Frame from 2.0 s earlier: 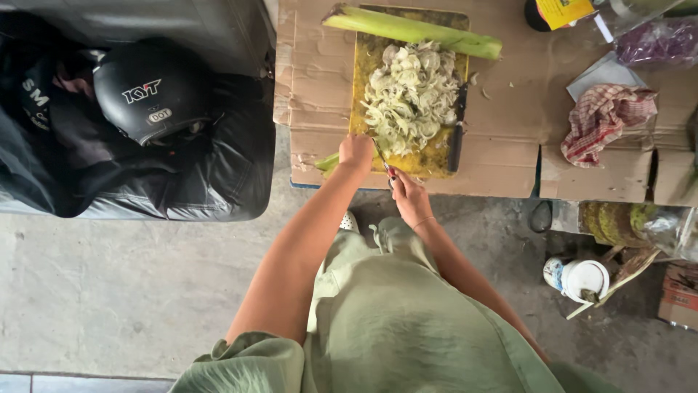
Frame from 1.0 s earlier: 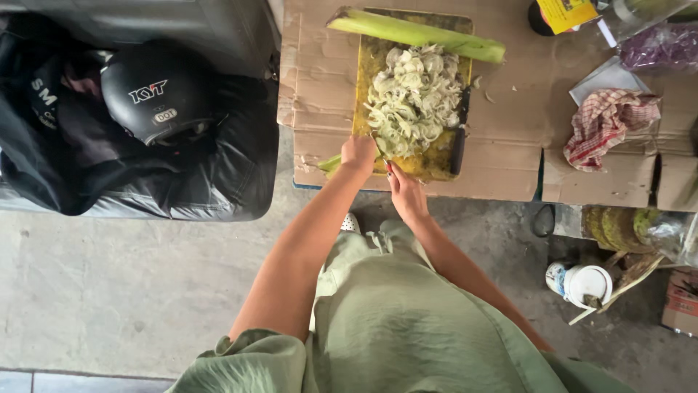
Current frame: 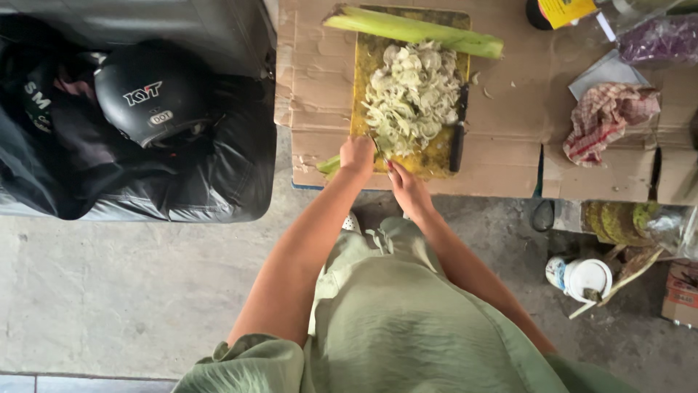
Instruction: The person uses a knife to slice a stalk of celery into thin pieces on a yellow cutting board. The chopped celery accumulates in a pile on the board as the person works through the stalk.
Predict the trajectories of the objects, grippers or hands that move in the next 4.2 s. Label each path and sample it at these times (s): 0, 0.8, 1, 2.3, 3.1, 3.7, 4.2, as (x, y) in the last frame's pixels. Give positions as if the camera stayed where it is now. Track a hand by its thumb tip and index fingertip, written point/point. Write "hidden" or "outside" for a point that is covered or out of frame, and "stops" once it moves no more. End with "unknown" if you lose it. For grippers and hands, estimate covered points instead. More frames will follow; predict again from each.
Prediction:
right hand: (392, 170)/(390, 161) (401, 183)/(394, 178) (396, 180)/(393, 170) (394, 178)/(391, 166) (392, 170)/(390, 162) (397, 178)/(393, 168) (396, 178)/(394, 167)

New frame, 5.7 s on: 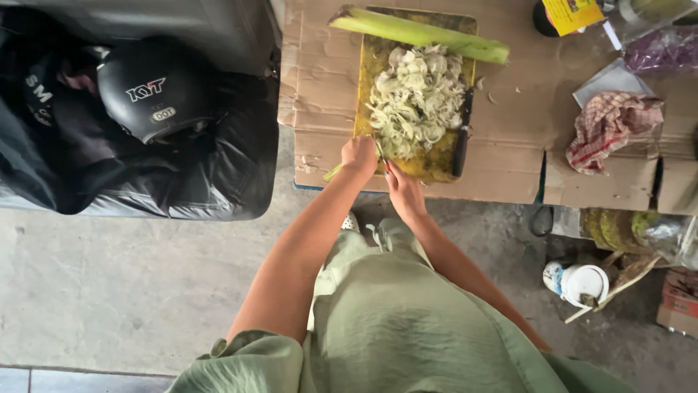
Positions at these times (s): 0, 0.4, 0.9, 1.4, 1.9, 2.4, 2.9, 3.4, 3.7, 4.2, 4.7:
red-handled knife: (385, 162) (397, 170) (406, 150) (402, 159) (402, 166) (397, 166) (391, 166) (389, 163) (391, 166) (393, 170) (388, 162)
left hand: (371, 154)/(371, 152) (375, 158)/(370, 153) (367, 157)/(370, 152) (367, 150)/(370, 136) (364, 155)/(370, 142) (367, 151)/(369, 150) stops
right hand: (389, 173)/(390, 162) (401, 181)/(400, 170) (414, 156)/(409, 149) (409, 162)/(402, 157) (409, 168)/(401, 165) (403, 177)/(401, 165) (396, 175)/(394, 165) (394, 170)/(392, 161) (398, 179)/(396, 169) (399, 182)/(397, 171) (394, 170)/(392, 161)

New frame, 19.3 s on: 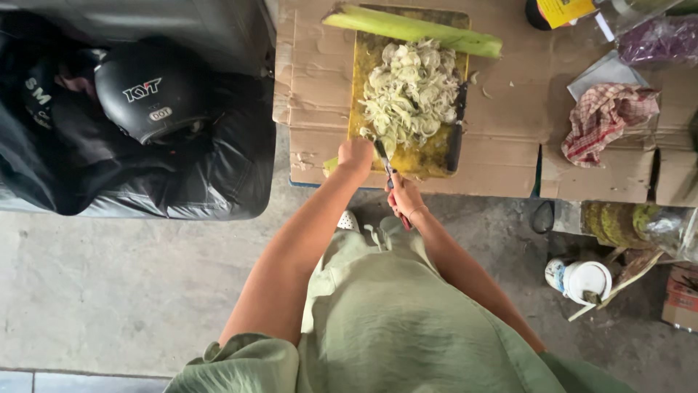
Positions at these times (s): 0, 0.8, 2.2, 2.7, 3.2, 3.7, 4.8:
red-handled knife: (389, 171) (384, 171) (394, 154) (402, 139) (393, 138) (392, 157) (390, 165)
left hand: (363, 152)/(365, 152) (364, 152)/(366, 151) (361, 169)/(356, 150) (368, 168)/(363, 146) (364, 165)/(370, 145) (368, 158)/(371, 151) (369, 154)/(371, 154)
right hand: (394, 173)/(389, 192) (387, 173)/(392, 179) (398, 166)/(402, 160) (407, 152)/(413, 144) (398, 150)/(403, 144) (399, 165)/(400, 155) (393, 170)/(396, 174)

